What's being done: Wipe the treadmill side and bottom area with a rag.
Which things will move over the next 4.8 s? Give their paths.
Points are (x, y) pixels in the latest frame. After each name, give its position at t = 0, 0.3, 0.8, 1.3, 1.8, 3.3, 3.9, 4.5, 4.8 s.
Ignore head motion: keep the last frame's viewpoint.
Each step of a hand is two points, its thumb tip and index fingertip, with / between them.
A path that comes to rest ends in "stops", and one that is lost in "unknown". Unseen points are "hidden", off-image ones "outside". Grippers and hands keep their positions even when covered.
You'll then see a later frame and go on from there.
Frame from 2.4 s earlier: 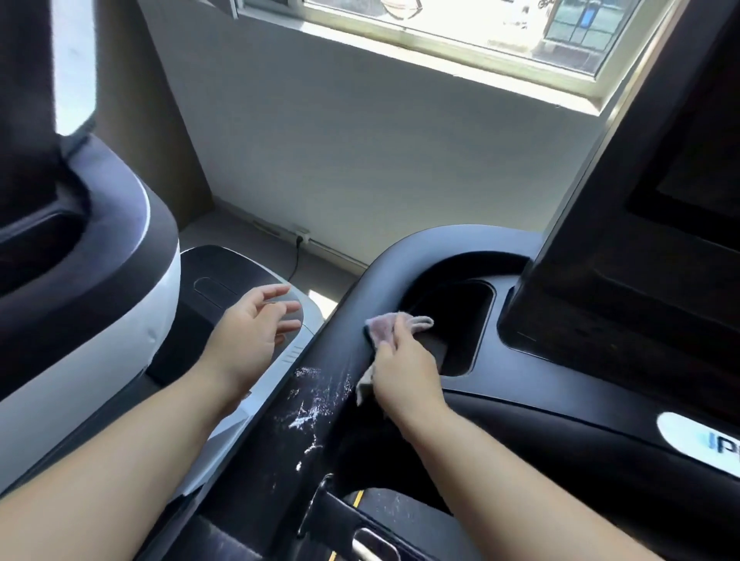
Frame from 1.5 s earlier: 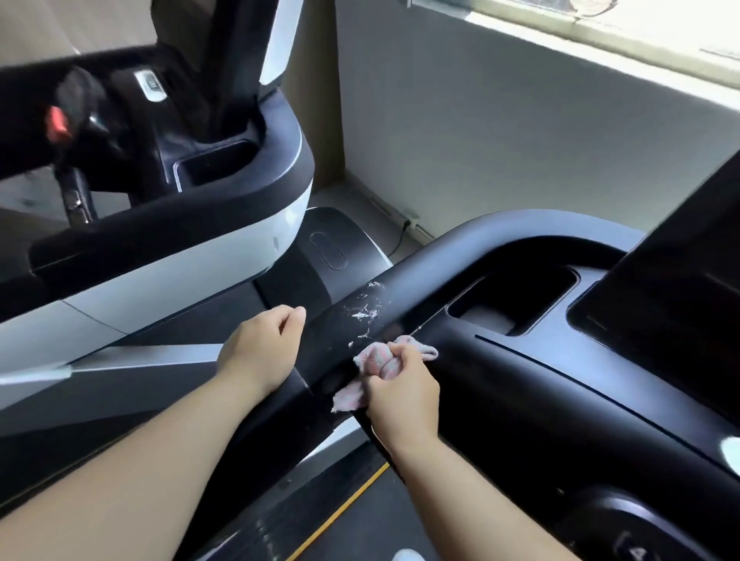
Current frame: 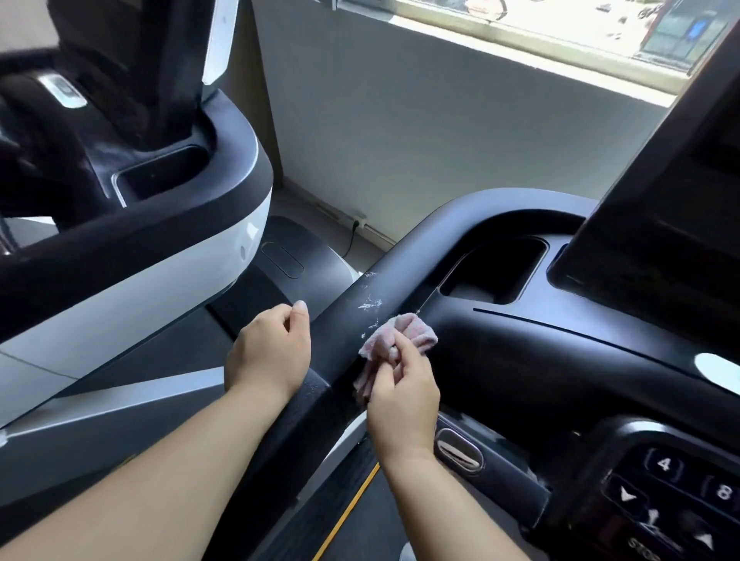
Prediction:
pink and grey patterned rag: (391, 344) (370, 262) (353, 274) (417, 250) (425, 248) (401, 264) (339, 348) (346, 332) (420, 264)
left hand: (293, 299)/(301, 328) (287, 299)/(298, 327) (270, 301)/(255, 263) (427, 245)/(399, 240) (418, 227)/(411, 228) (433, 279)/(393, 237) (367, 350)/(346, 305) (349, 377)/(363, 335) (426, 289)/(450, 256)
right hand: (385, 360)/(386, 328) (373, 279)/(361, 274) (354, 267)/(329, 255) (444, 223)/(427, 220) (443, 225)/(427, 215) (438, 231)/(420, 222) (436, 273)/(441, 252) (493, 301)/(499, 283) (510, 292)/(509, 278)

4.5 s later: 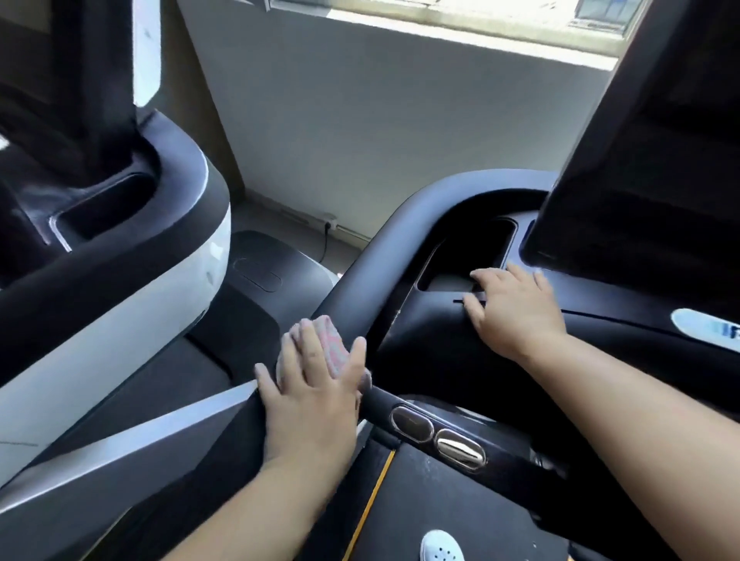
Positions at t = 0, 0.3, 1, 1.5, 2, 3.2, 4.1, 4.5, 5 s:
pink and grey patterned rag: (327, 347) (392, 264) (397, 240) (548, 264) (688, 340) outside outside outside outside
left hand: (337, 393)/(345, 348) (402, 289)/(421, 251) (401, 231)/(386, 243) (501, 275)/(551, 252) (703, 296)/(682, 284) (678, 339)/(690, 324) (705, 363)/outside outside outside
right hand: (470, 290)/(473, 270) (486, 278)/(482, 264) (493, 241)/(481, 234) (619, 224)/(540, 238) outside/(692, 321) outside/(739, 326) outside outside outside

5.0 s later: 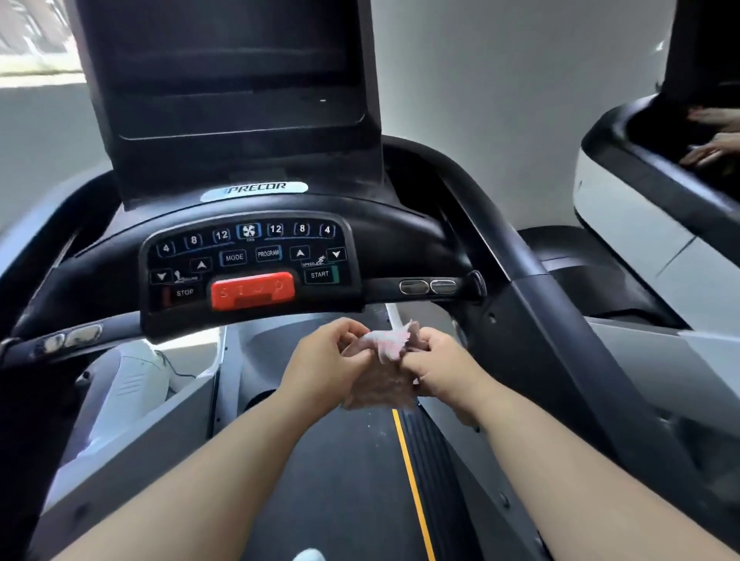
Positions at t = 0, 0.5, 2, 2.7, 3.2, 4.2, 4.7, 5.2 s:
pink and grey patterned rag: (383, 364) (420, 362) (425, 301) (396, 294) (420, 302) (439, 312) (441, 296) (392, 305)
left hand: (371, 348)/(371, 340) (403, 359)/(403, 356) (351, 321)/(360, 298) (350, 317)/(370, 292) (409, 300)/(419, 287) (431, 309)/(431, 301) (424, 296)/(428, 283) (381, 311)/(393, 292)
right hand: (386, 362)/(390, 351) (436, 368)/(424, 355) (429, 309)/(431, 294) (402, 305)/(399, 288) (420, 327)/(427, 305) (457, 342)/(453, 332) (454, 342)/(447, 334) (386, 316)/(384, 305)

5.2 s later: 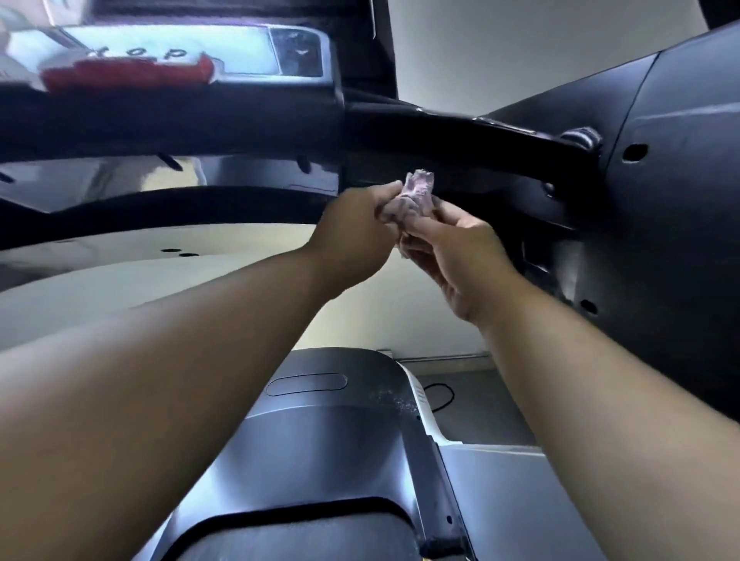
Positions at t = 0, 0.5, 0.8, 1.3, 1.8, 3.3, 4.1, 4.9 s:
pink and grey patterned rag: (410, 202) (382, 181) (382, 197) (270, 207) outside outside outside outside
left hand: (391, 222)/(413, 187) (216, 261)/(249, 217) (182, 259)/(221, 220) (71, 242)/(104, 210) outside outside outside outside
right hand: (398, 216)/(395, 203) (371, 191)/(377, 175) (380, 205)/(385, 189) (251, 210)/(276, 204) (5, 246)/outside outside outside outside

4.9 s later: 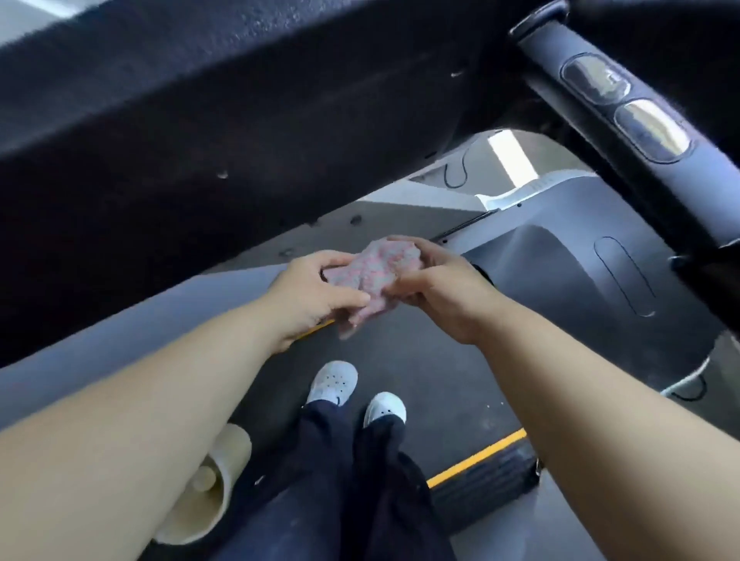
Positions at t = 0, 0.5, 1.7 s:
pink and grey patterned rag: (372, 278) (212, 366) (200, 468)
left hand: (369, 297)/(368, 262) (187, 369)/(185, 346) (212, 479)/(193, 481)
right hand: (385, 288)/(379, 248) (233, 351)/(197, 316) (208, 444)/(180, 447)

